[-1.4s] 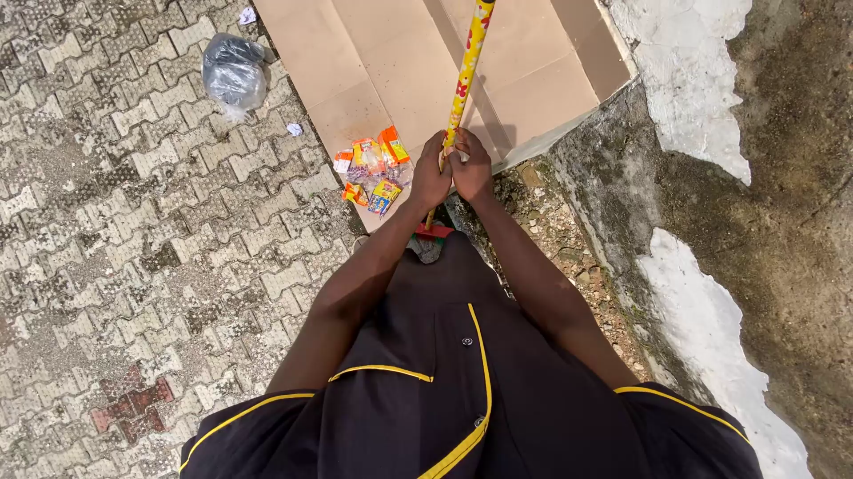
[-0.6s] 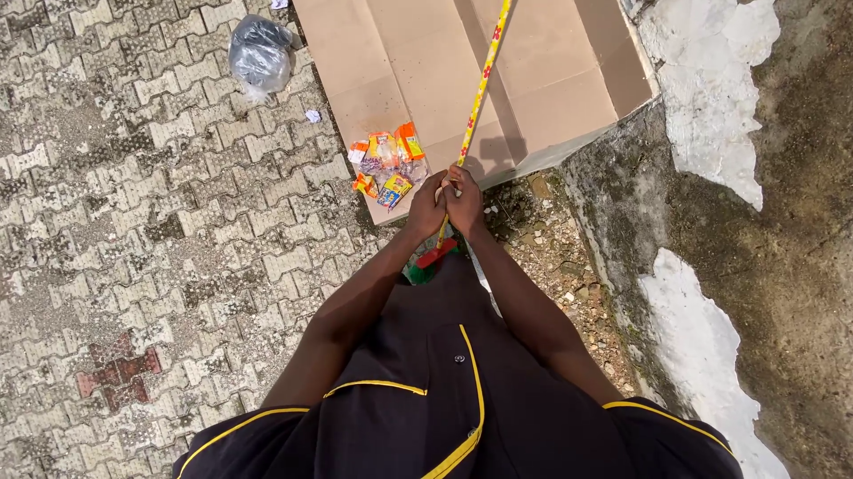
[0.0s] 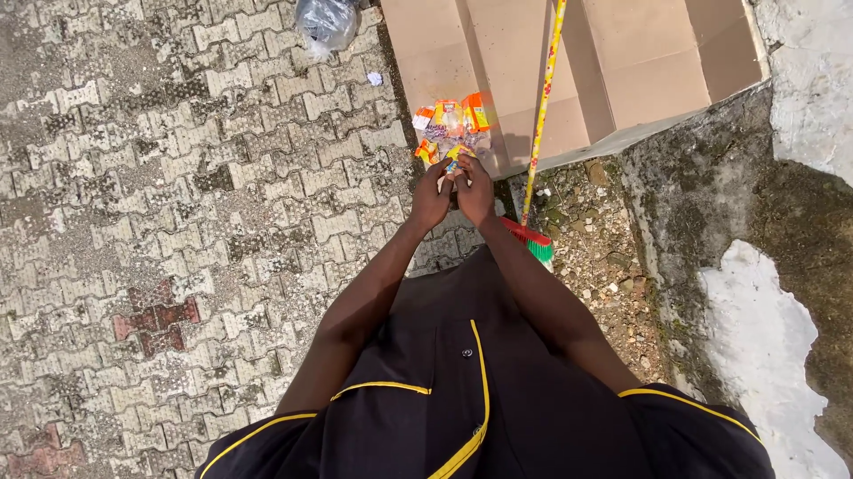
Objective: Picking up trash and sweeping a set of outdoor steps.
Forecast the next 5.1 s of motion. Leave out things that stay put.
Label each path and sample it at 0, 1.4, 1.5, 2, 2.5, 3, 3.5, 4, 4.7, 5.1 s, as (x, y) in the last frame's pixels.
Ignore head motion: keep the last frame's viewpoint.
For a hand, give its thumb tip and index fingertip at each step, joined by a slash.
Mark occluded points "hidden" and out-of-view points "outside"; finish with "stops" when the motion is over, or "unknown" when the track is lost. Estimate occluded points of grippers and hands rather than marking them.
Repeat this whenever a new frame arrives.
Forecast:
translucent plastic bag: (325, 23) (325, 23) (325, 23) (325, 23) (325, 23) (325, 23) (332, 8) outside outside outside
left hand: (452, 175)/(450, 158) (262, 23)/(257, 14) (260, 7)/outside outside outside (303, 26)/(293, 8) (309, 25)/(308, 21) outside outside outside
right hand: (457, 171)/(459, 155) (271, 27)/(273, 10) (267, 7)/outside outside outside (314, 41)/(336, 23) (333, 36)/(336, 32) outside outside outside

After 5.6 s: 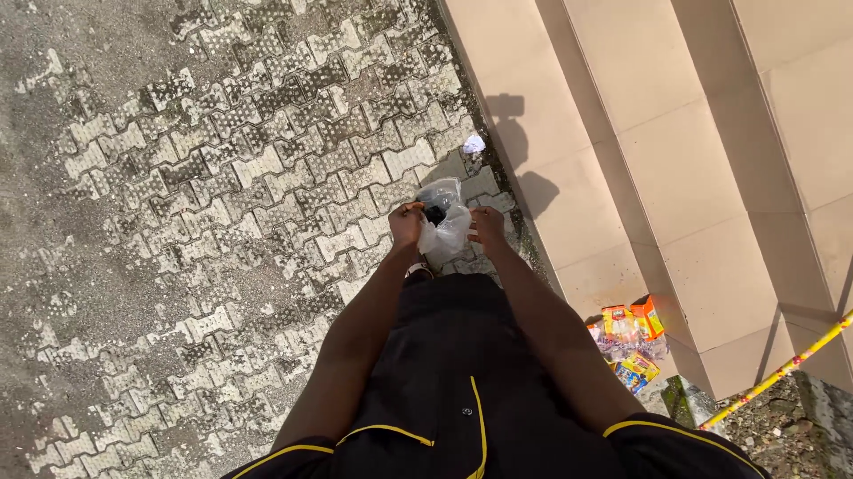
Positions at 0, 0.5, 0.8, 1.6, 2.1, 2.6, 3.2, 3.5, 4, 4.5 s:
translucent plastic bag: (443, 220) (390, 158) (398, 134) (425, 125) (424, 126) (479, 134) (521, 200) (519, 263) (496, 392) outside
left hand: (416, 208)/(423, 205) (394, 175)/(388, 170) (404, 154)/(399, 138) (421, 142)/(416, 123) (424, 148)/(420, 129) (480, 127)/(479, 117) (530, 174)/(544, 169) (513, 237)/(535, 238) (522, 377)/(532, 379) outside
right hand: (471, 210)/(469, 210) (452, 158)/(473, 140) (452, 153)/(466, 129) (468, 149)/(469, 144) (475, 133)/(474, 129) (481, 136)/(479, 134) (554, 193)/(551, 183) (549, 284)/(572, 291) (521, 415)/(514, 416) outside

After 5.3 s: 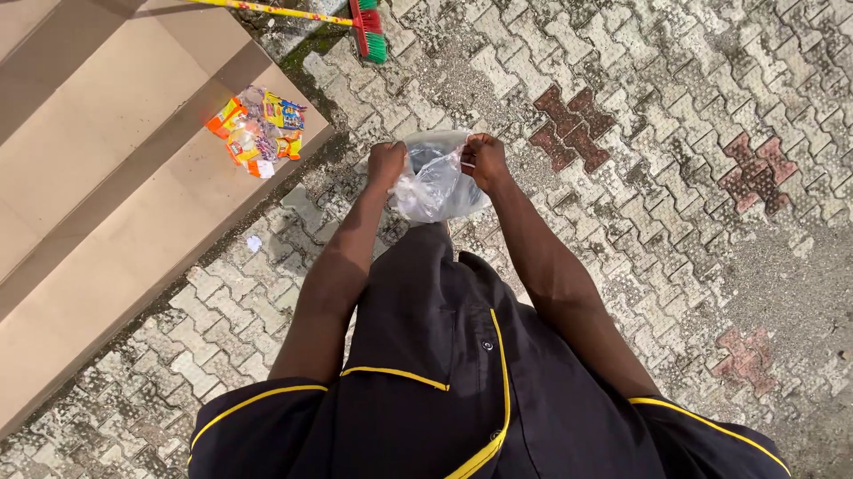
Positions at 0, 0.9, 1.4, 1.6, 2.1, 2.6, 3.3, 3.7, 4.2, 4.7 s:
translucent plastic bag: (435, 176) (386, 59) (361, 32) (372, 37) (357, 80) (345, 107) (339, 122) (341, 129) (333, 132) (339, 127)
left hand: (404, 149)/(403, 162) (350, 75)/(358, 83) (351, 58)/(368, 57) (357, 68)/(371, 65) (374, 86)/(369, 96) (339, 117)/(343, 120) (329, 139)/(316, 153) (327, 144)/(317, 151) (324, 145)/(308, 159) (320, 142)/(310, 160)
right hand: (469, 137)/(468, 143) (389, 3)/(393, 10) outside (338, 5)/(344, 9) (346, 56)/(352, 56) (325, 94)/(330, 93) (291, 126)/(277, 129) (288, 130)/(281, 136) (292, 131)/(289, 125) (315, 123)/(310, 134)

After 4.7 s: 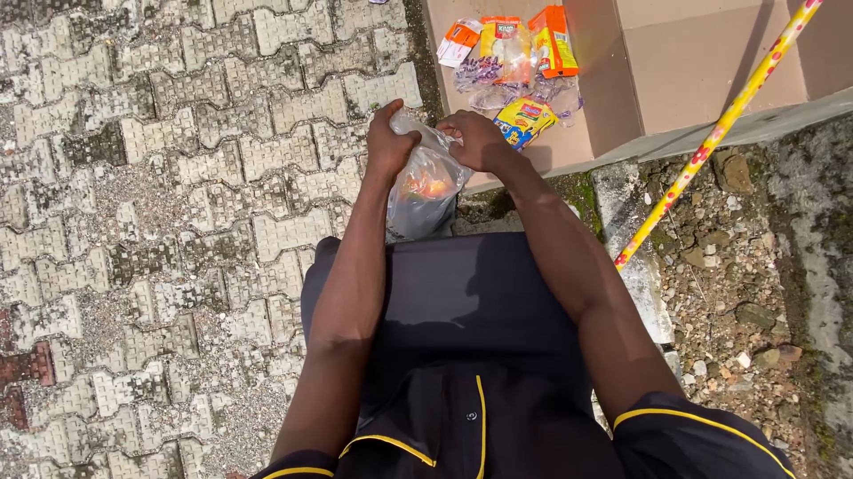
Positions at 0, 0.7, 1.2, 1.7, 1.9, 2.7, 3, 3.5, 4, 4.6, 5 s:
translucent plastic bag: (426, 184) (436, 181) (439, 186) (433, 181) (430, 173) (416, 178) (432, 144) (418, 56) outside outside outside
yellow and blue wrapper: (524, 122) (517, 125) (468, 87) (453, 87) (461, 62) (417, 141) hidden hidden hidden hidden hidden
left hand: (415, 135)/(396, 100) (435, 139)/(427, 111) (434, 137)/(425, 105) (413, 117)/(391, 89) (404, 115)/(388, 92) (399, 116)/(402, 98) (411, 111)/(416, 82) (386, 25)/outside outside outside outside
right hand: (453, 148)/(441, 130) (508, 143)/(518, 131) (491, 112)/(488, 103) (465, 124)/(461, 118) (471, 112)/(467, 104) (422, 173)/(436, 174) (441, 149)/(451, 162) (451, 103)/(444, 86) (449, 53)/(469, 2) (459, 35)/(454, 27) (474, 34)/(466, 17)

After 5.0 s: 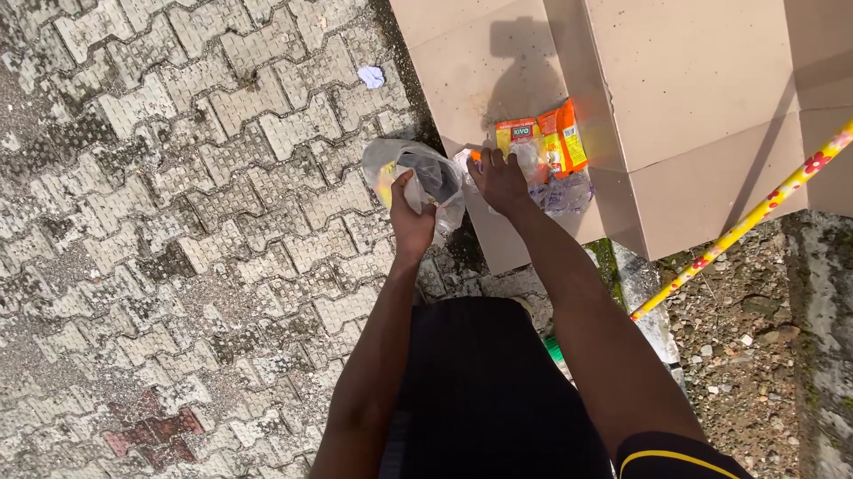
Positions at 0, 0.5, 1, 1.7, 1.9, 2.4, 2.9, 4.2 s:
translucent plastic bag: (416, 182) (421, 183) (426, 193) (447, 205) (450, 198) (448, 198) (446, 202) (442, 222)
orange and white wrapper with clear plastic: (467, 161) (499, 139) (437, 200) hidden hidden hidden hidden hidden
orange snack packet: (562, 138) (562, 138) (562, 138) (562, 138) (558, 127) (541, 134) (524, 141) (451, 227)
yellow and orange Kivo garri packet: (520, 146) (520, 146) (520, 146) (520, 146) (520, 146) (513, 146) (490, 153) (493, 154)
left hand: (432, 203)/(410, 172) (436, 208)/(411, 173) (437, 215)/(398, 180) (469, 220)/(442, 178) (471, 209)/(445, 169) (467, 200)/(441, 159) (448, 207)/(421, 168) (448, 241)/(418, 206)
right hand: (481, 177)/(471, 159) (497, 169)/(507, 150) (450, 220)/(447, 206) (520, 179)/(569, 134) (513, 176)/(566, 130) (514, 170)/(542, 138) (514, 173)/(532, 153) (476, 207)/(478, 200)

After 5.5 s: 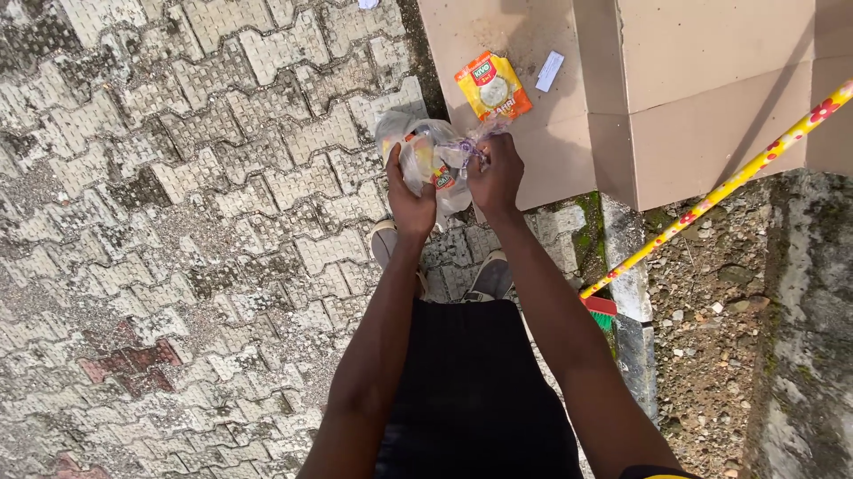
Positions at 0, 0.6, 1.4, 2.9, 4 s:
translucent plastic bag: (426, 160) (409, 151) (413, 114) (396, 119) (246, 45)
yellow and orange Kivo garri packet: (492, 88) (492, 88) (493, 90) (388, 126) (231, 46)
clear sachet with purple print: (476, 142) (403, 158) hidden hidden hidden
left hand: (430, 182)/(398, 143) (408, 189)/(373, 149) (416, 148)/(381, 99) (402, 165)/(364, 124) (242, 87)/(227, 54)
right hand: (474, 157)/(482, 146) (425, 171)/(420, 157) (503, 114)/(537, 93) (416, 148)/(415, 147) (308, 68)/(312, 47)

